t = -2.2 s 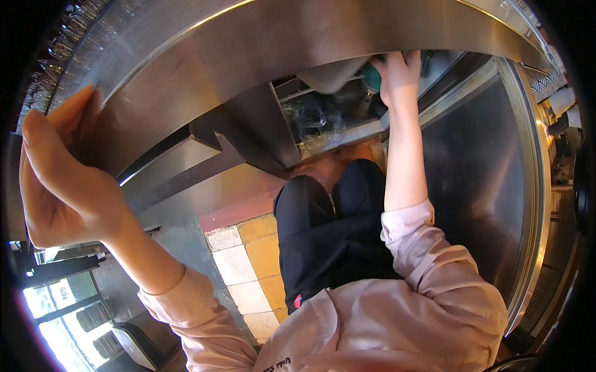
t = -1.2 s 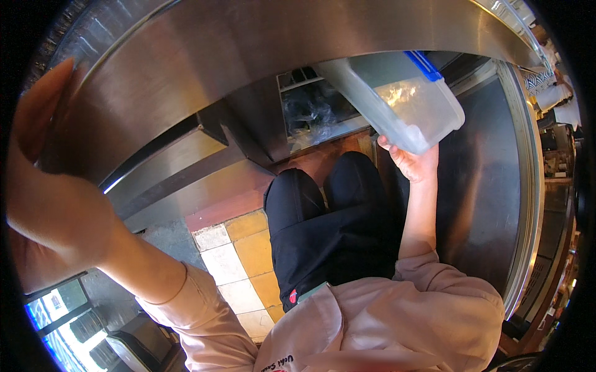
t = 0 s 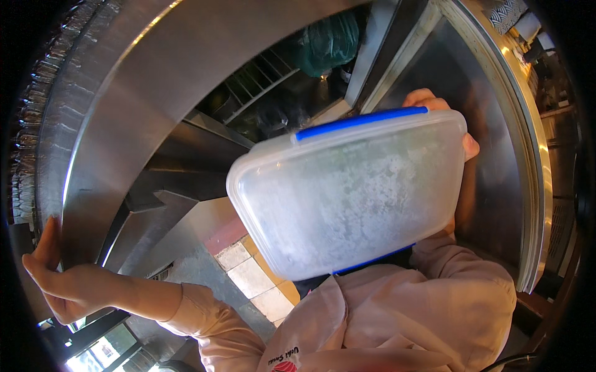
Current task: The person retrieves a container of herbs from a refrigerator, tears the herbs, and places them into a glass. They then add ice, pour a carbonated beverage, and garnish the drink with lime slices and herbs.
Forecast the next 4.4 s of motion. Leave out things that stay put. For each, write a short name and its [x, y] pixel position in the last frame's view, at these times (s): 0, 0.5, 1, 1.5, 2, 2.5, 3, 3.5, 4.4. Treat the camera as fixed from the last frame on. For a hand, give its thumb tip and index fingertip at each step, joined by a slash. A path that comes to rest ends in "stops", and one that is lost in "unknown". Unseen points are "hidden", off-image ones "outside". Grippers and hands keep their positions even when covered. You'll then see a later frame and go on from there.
clear plastic container: [349, 191] [359, 275] outside outside outside [71, 282] [44, 229] [28, 232] [28, 232]
clear lid with blue clips: [349, 195] [387, 350] hidden hidden hidden [47, 305] hidden [37, 263] hidden
stainless steel refrigerator door: [480, 139] [480, 139] [457, 84] [385, 140] [302, 202] hidden hidden hidden hidden
left hand: [28, 257]/[41, 225] [106, 270]/[134, 263] unknown
right hand: [477, 143]/[418, 115] [511, 127]/[405, 126] unknown

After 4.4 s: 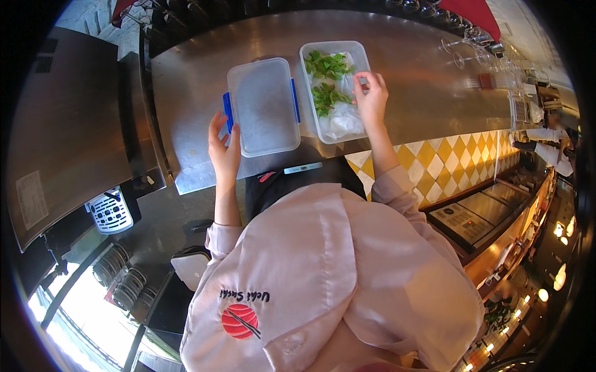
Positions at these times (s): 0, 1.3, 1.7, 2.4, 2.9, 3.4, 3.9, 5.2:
green mint sprig: hidden [302, 106] [307, 116] [317, 139] [308, 136] [279, 117] [281, 124] [263, 92]
left hand: [236, 126]/[219, 112] [299, 118]/[300, 112] [304, 132]/[308, 125] [303, 143]/[305, 132] [301, 138]/[300, 132] [283, 124]/[283, 113] [284, 130]/[281, 126] [335, 97]/[333, 99]
right hand: [353, 81]/[354, 76] [334, 125]/[335, 121] [321, 125]/[320, 107] [320, 135]/[320, 123] [315, 129]/[315, 122] [315, 119]/[312, 115] [294, 133]/[285, 134] [353, 96]/[354, 89]

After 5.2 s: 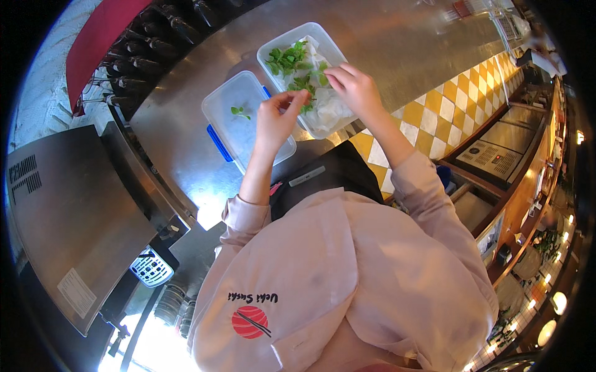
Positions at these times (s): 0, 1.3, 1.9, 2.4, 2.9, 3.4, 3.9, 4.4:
small bunch of mint leaves: [321, 74] [333, 155] [302, 129] [321, 81] [320, 82] [357, 88] hidden hidden
left hand: [307, 94]/[308, 95] [322, 165]/[323, 154] [307, 143]/[306, 134] [306, 76]/[316, 74] [307, 71]/[314, 74] [293, 74]/[301, 75] [406, 185]/[407, 179] [382, 293]/[384, 294]
right hand: [329, 82]/[327, 74] [346, 163]/[360, 172] [317, 148]/[322, 142] [315, 84]/[318, 79] [318, 77]/[322, 77] [346, 79]/[349, 81] [381, 135]/[379, 135] [364, 320]/[361, 315]

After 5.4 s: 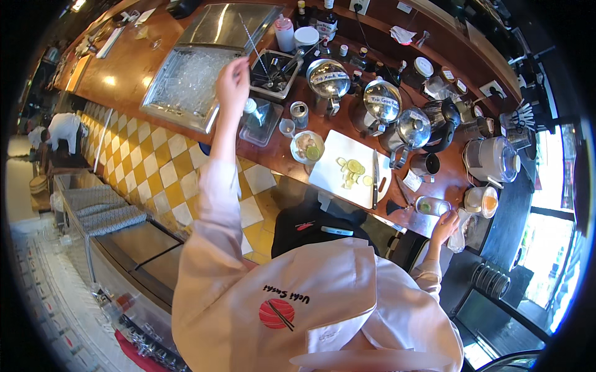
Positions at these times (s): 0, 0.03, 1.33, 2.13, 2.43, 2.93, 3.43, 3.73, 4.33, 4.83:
steel muddler with black tip: hidden hidden [260, 47] [369, 137] [461, 232] [444, 217] [436, 208] [435, 210] [442, 212] [433, 212]
left hand: [248, 70]/[249, 65] [255, 55]/[256, 50] [238, 33]/[235, 33] [375, 197]/[391, 181] [408, 191]/[402, 194] [431, 197]/[436, 215] [431, 200]/[435, 208] stops
right hand: [447, 212]/[452, 210] [448, 213]/[454, 212] [449, 195]/[454, 194] [374, 168]/[359, 160] [465, 260]/[464, 244] [449, 235]/[449, 234] [437, 221]/[438, 219] [438, 217]/[438, 218] [449, 225]/[449, 225] [434, 225]/[435, 223]

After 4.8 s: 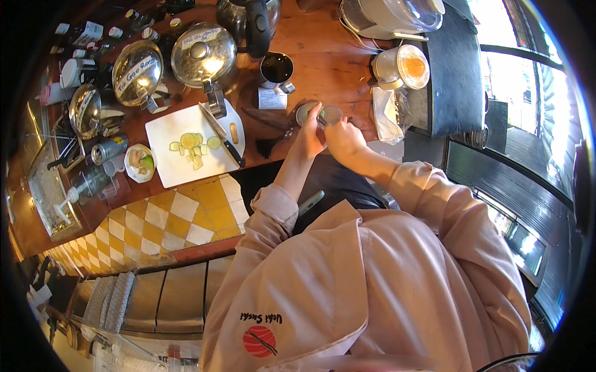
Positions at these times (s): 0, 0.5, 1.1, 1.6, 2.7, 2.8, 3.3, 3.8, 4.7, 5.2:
steel muddler with black tip: [324, 121] [333, 112] [329, 120] [334, 113] [331, 113] stops
right hand: [333, 138]/[335, 133] [353, 123]/[354, 119] [338, 126]/[339, 124] [357, 128]/[357, 122] [349, 129]/[348, 123] [342, 128]/[340, 121] [329, 125]/[326, 121] [345, 124]/[347, 123] [345, 129]/[345, 125] [336, 120]/[339, 121]

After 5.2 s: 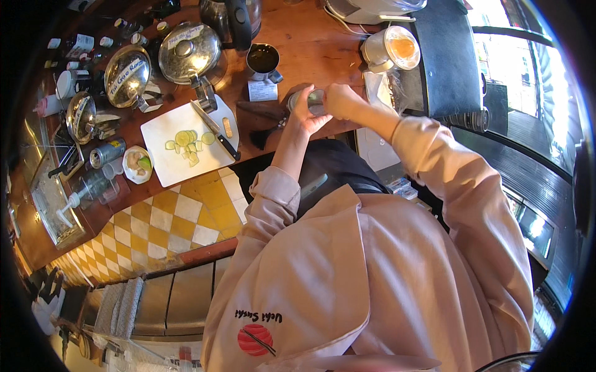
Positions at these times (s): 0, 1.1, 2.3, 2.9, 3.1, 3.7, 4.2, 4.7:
steel muddler with black tip: [318, 101] [314, 96] [321, 98] [319, 104] [318, 107] [172, 193] [73, 161] [69, 147]
tall clear drinking glass: [308, 102] [309, 103] [312, 100] [309, 100] [305, 108] [170, 188] [102, 213] [122, 226]
left hand: [309, 86]/[321, 90] [308, 83]/[317, 89] [306, 82]/[315, 87] [308, 85]/[318, 85] [303, 90]/[314, 94] [162, 176]/[179, 163] [90, 209]/[99, 197] [112, 226]/[118, 216]
right hand: [326, 108]/[330, 109] [322, 98]/[323, 94] [338, 110]/[333, 97] [317, 105]/[319, 100] [337, 107]/[334, 102] [192, 190]/[185, 182] [69, 147]/[74, 144] [65, 139]/[67, 133]

